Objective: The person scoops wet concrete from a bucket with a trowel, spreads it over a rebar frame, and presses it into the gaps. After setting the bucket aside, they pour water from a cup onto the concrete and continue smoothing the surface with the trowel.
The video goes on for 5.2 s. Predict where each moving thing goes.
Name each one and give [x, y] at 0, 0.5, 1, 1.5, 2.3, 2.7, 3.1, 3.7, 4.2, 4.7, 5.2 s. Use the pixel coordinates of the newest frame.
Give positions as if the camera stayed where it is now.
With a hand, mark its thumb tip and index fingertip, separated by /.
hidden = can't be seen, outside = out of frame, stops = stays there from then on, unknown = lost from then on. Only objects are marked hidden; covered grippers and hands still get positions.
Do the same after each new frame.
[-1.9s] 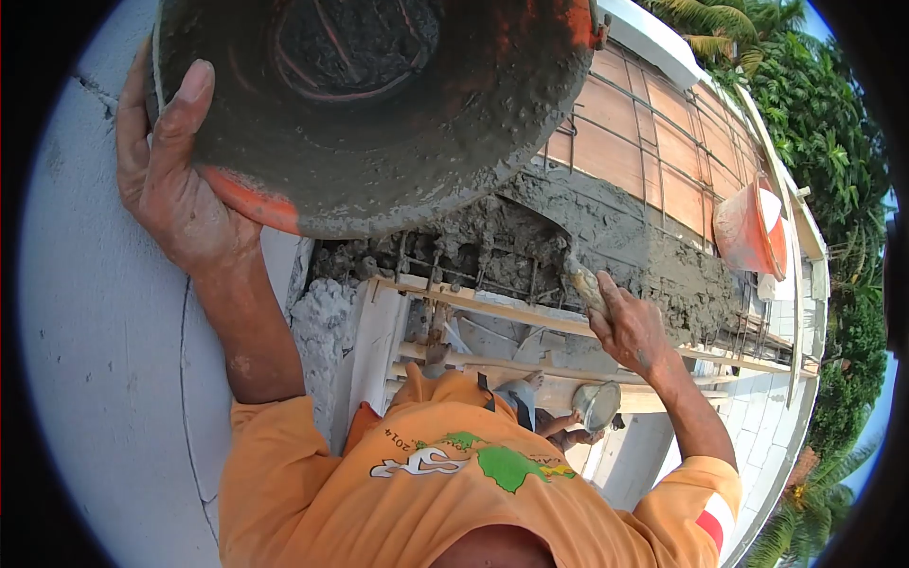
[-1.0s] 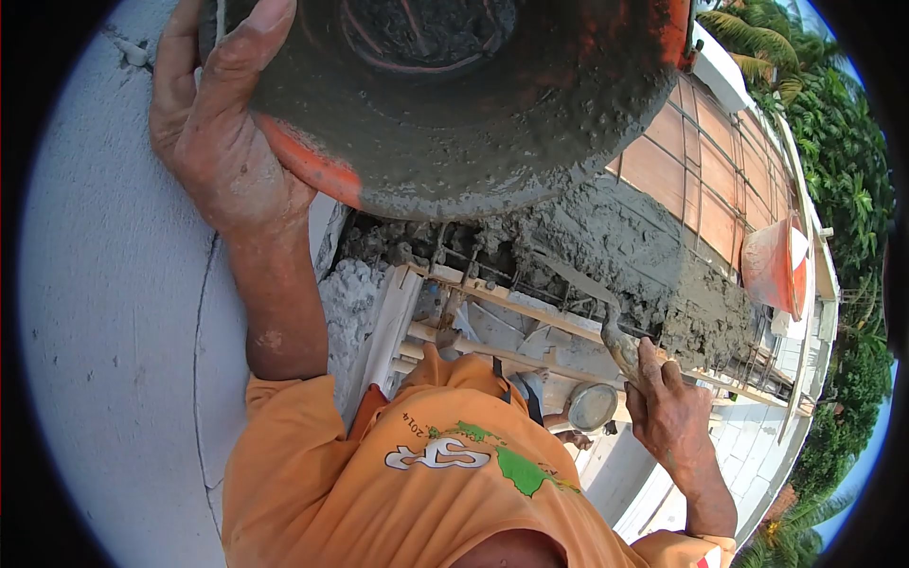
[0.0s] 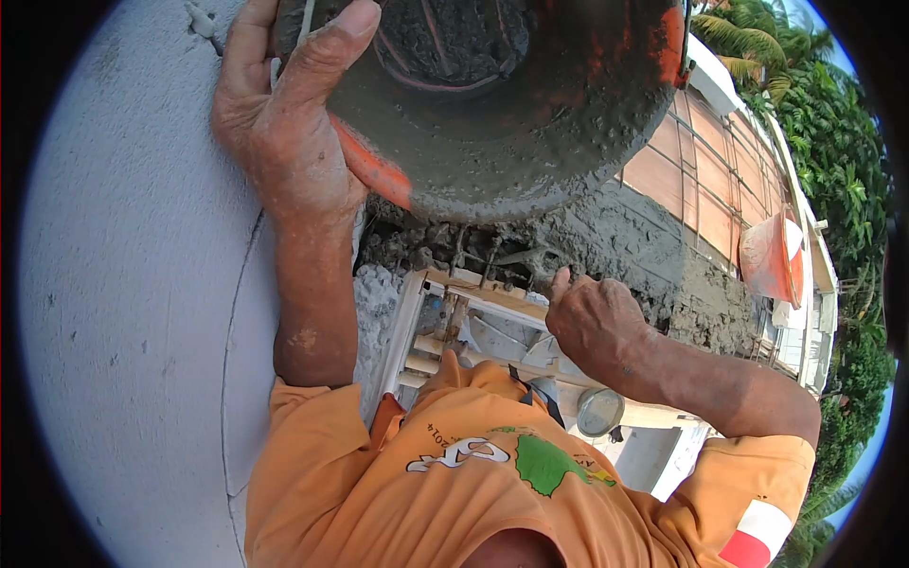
cement-coated orange bucket: [466, 64] [452, 43] [496, 13] [458, 22] [414, 7] outside outside hidden outside outside outside
wooden-handled trowel: [541, 266] [548, 243] [507, 222] [497, 230] [444, 202] [443, 199] [440, 197] [491, 133] [458, 184] [462, 198] [480, 189]
left hand: [366, 4]/outside outside unknown
right hand: [582, 319]/[569, 283] [632, 299]/[616, 258] [522, 279]/[538, 238] [536, 294]/[536, 239] [512, 249]/[491, 204] [500, 233]/[492, 202] [504, 223]/[481, 194] [566, 185]/[556, 137] [517, 248]/[502, 198] [529, 259]/[511, 205] [518, 266]/[520, 205]

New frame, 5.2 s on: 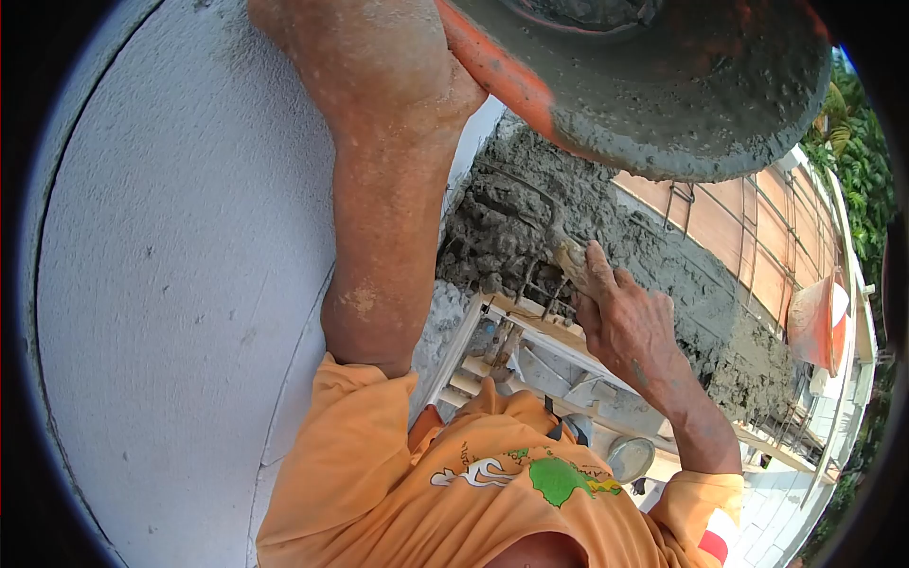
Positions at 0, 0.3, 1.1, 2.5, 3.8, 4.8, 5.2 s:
cement-coated orange bucket: [625, 57] [625, 64] [617, 55] [613, 54] [609, 69] [640, 4] [634, 6]
wooden-handled trowel: [557, 227] [554, 246] [567, 292] [545, 246] [547, 269] [614, 186] [571, 167]
right hand: [581, 303]/[591, 247] [584, 317]/[592, 264] [599, 350]/[601, 304] [564, 316]/[576, 271] [606, 313]/[590, 266] [618, 216]/[634, 206] [572, 205]/[595, 183]

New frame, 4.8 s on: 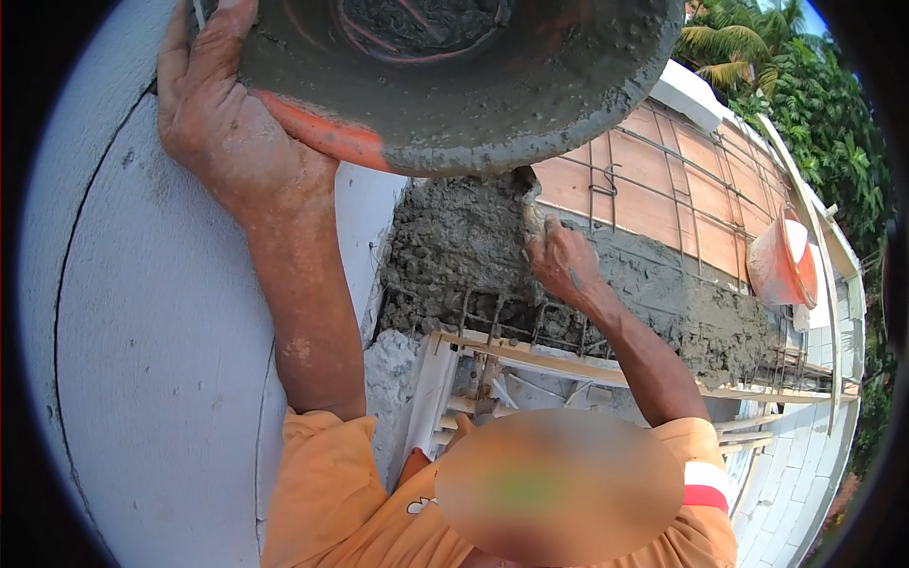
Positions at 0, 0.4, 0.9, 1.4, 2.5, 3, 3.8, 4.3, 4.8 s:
cement-coated orange bucket: [440, 50] [439, 52] [445, 30] [487, 45] [500, 389] [514, 447] [492, 411] [473, 397] [451, 370]
wooden-handled trowel: [528, 203] [479, 198] [475, 231] [652, 244] [726, 339] stops
white plastic cup: [795, 239] [795, 239] [795, 239] [795, 239] [804, 250] [802, 273] [839, 255] [653, 144] [626, 154]
left hand: [229, 2]/outside [230, 13]/outside [244, 18]/outside [335, 22]/[324, 0] [451, 536]/[389, 491] outside/[403, 543] [408, 498]/[341, 446] [378, 467]/[332, 408] [363, 419]/[341, 362]
right hand: [533, 231]/[549, 217] [481, 234]/[502, 207] [489, 269]/[501, 240] [664, 299]/[678, 270] [812, 232]/[812, 231] [794, 253]/[803, 265] [849, 244]/[849, 261] [654, 129]/[670, 143] [615, 130]/[637, 138]

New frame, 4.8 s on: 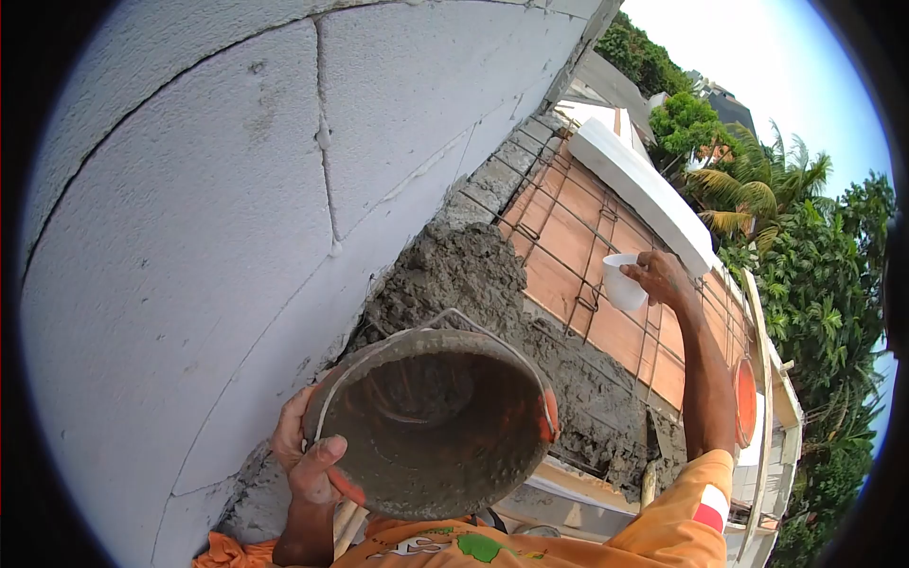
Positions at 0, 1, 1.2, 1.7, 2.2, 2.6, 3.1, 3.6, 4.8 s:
cement-coated orange bucket: [429, 420] [431, 430] [439, 431] [457, 412] [629, 366] [711, 363] [694, 342] [683, 342] [679, 315]
wooden-handled trowel: [656, 457] [656, 457] [656, 457] [656, 457] [656, 457] [651, 459] [725, 410] [674, 372] [642, 352]
white plastic cup: [623, 281] [532, 217] [537, 242] [775, 357] [748, 418] stops
left hand: [334, 440]/[320, 376] [327, 435]/[321, 376] [333, 432]/[329, 374] [358, 407]/[363, 360] [523, 341]/[522, 304] [680, 329]/[671, 276] [680, 328]/[684, 279] [658, 331]/[666, 281] [635, 292]/[636, 235]
right hand: [623, 259]/[638, 271] [523, 202]/[543, 207] [531, 229]/[553, 231] [780, 344]/[781, 362] [757, 426]/[765, 422] [643, 502]/[657, 493] [713, 466]/[734, 445] [685, 429]/[701, 398] [684, 407]/[665, 409]

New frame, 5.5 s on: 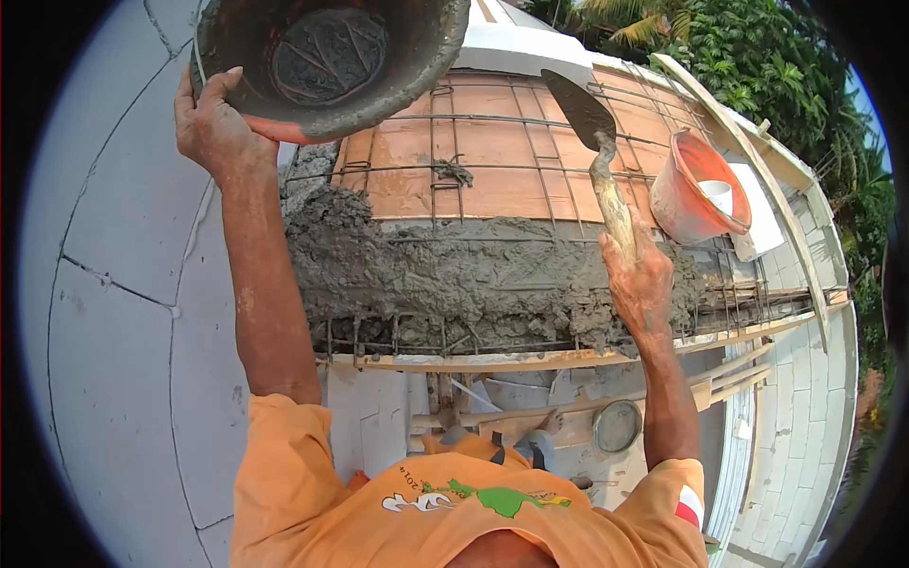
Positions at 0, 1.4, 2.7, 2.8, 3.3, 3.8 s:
cement-coated orange bucket: [330, 51] [662, 442] [657, 464] [657, 464] [657, 464] hidden
wooden-handled trowel: [602, 159] [665, 487] [618, 503] [623, 488] [636, 454] [668, 450]
gray-green bucket of concrete: [616, 426] [616, 426] [616, 426] [616, 426] [632, 425] [646, 430]
left hand: [235, 70]/[204, 55] [683, 418]/[689, 408] [617, 431]/[616, 421] [618, 434]/[616, 425] [613, 436]/[616, 425] [644, 451]/[639, 455]
right hand: [605, 234]/[623, 205] [668, 483]/[663, 481] [611, 494]/[609, 496] [618, 480]/[616, 483] [638, 444]/[635, 446] [659, 449]/[655, 450]

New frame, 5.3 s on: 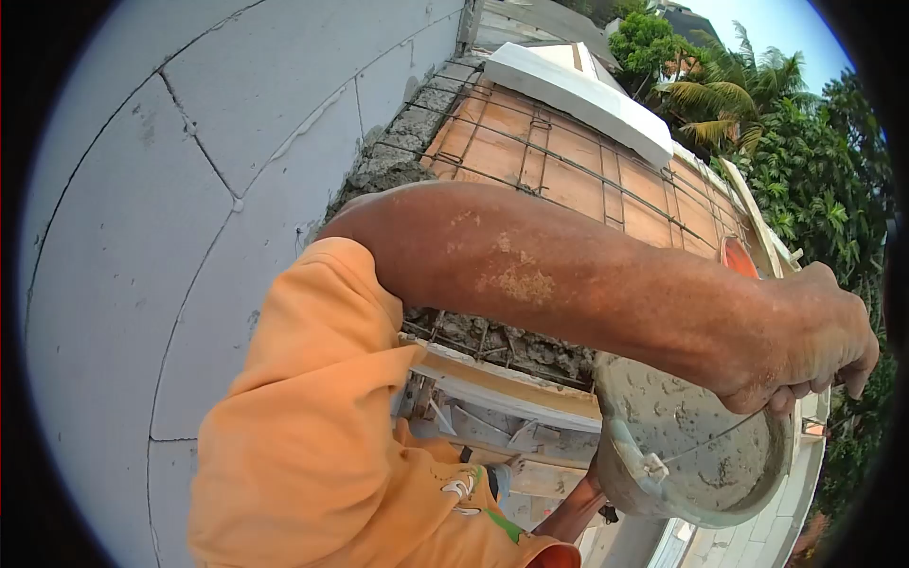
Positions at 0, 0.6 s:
gray-green bucket of concrete: [692, 433] [510, 123]
left hand: [843, 382]/[819, 375] [439, 68]/[433, 75]
right hand: [641, 397]/[644, 386] [575, 118]/[576, 129]

